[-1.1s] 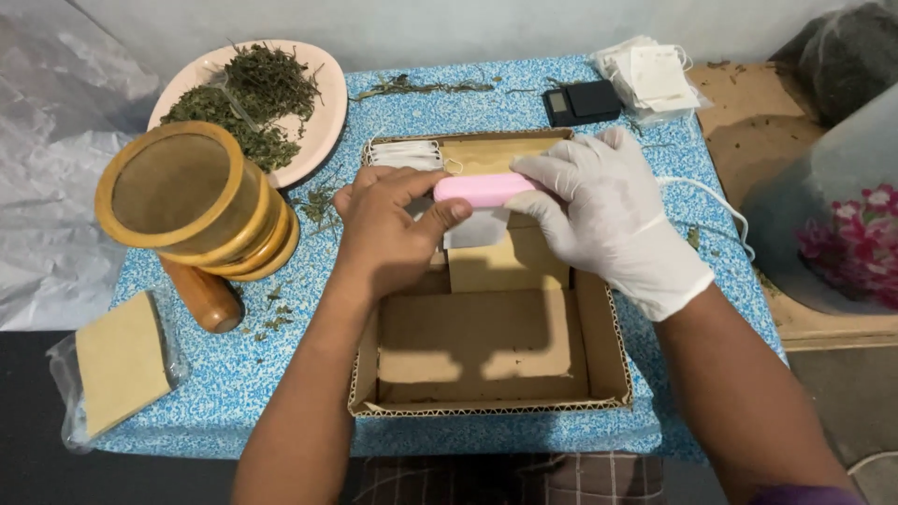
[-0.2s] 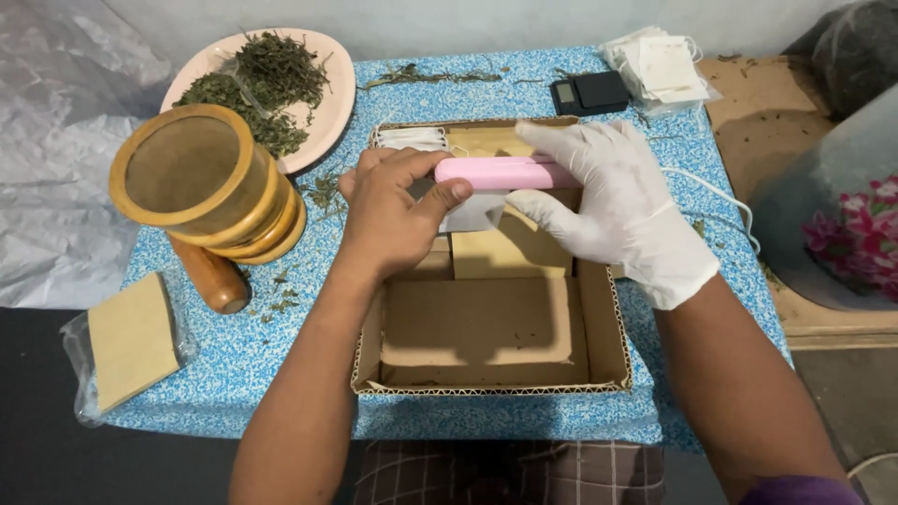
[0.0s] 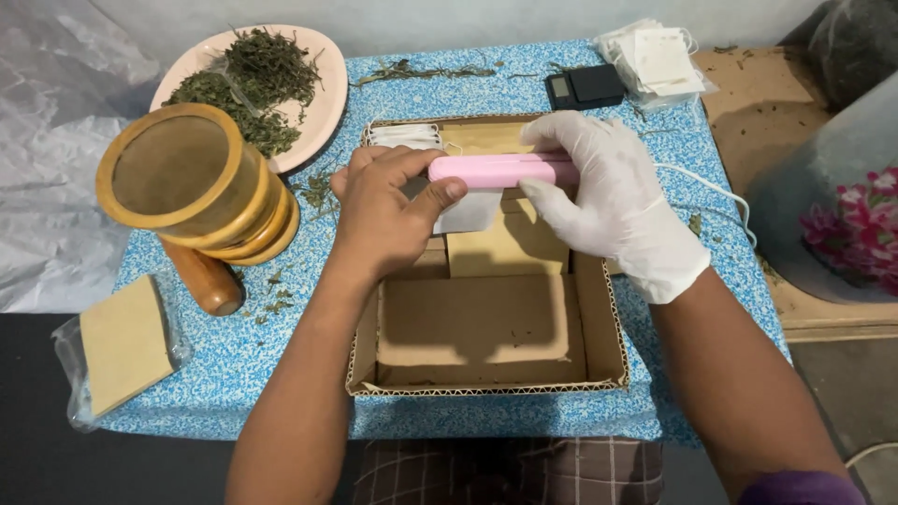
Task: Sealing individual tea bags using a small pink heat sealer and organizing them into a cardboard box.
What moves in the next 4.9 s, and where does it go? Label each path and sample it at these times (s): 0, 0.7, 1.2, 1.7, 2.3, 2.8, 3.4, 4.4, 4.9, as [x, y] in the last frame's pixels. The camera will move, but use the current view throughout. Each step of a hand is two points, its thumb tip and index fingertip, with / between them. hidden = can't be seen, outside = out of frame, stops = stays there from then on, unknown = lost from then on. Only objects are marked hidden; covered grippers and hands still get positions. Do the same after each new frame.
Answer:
right hand: [517, 185]/[520, 135] [517, 180]/[525, 160] [514, 176]/[522, 145] [516, 187]/[522, 150] [512, 194]/[513, 160] [505, 197]/[518, 171] stops

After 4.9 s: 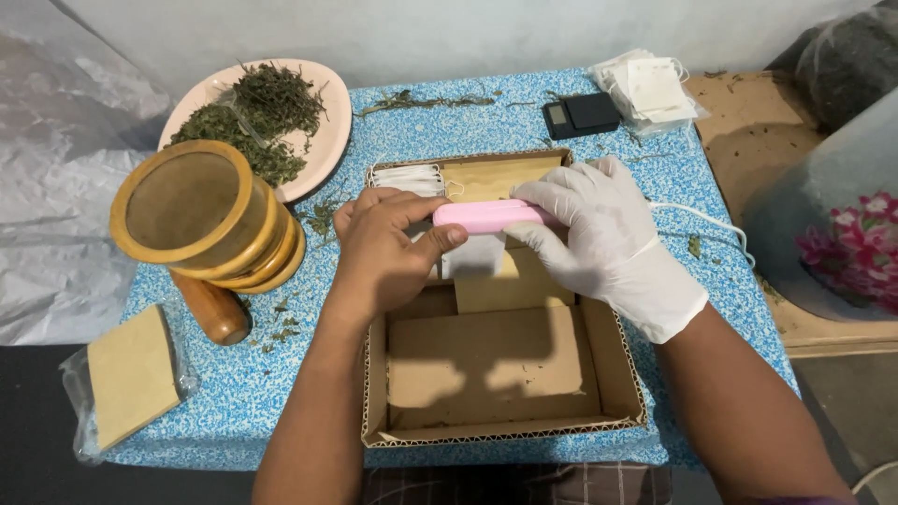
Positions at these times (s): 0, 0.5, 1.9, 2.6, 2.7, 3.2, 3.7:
pink heat sealer: [494, 215] [502, 230] stops
white tea bag: [473, 255] [482, 265] stops
left hand: [466, 228]/[452, 209] [473, 248]/[462, 228] stops
right hand: [507, 226]/[517, 202] [512, 242]/[528, 215] [528, 236]/[529, 218] [520, 238]/[529, 217] [521, 237]/[531, 218] [518, 230]/[531, 224] [515, 239]/[523, 214]

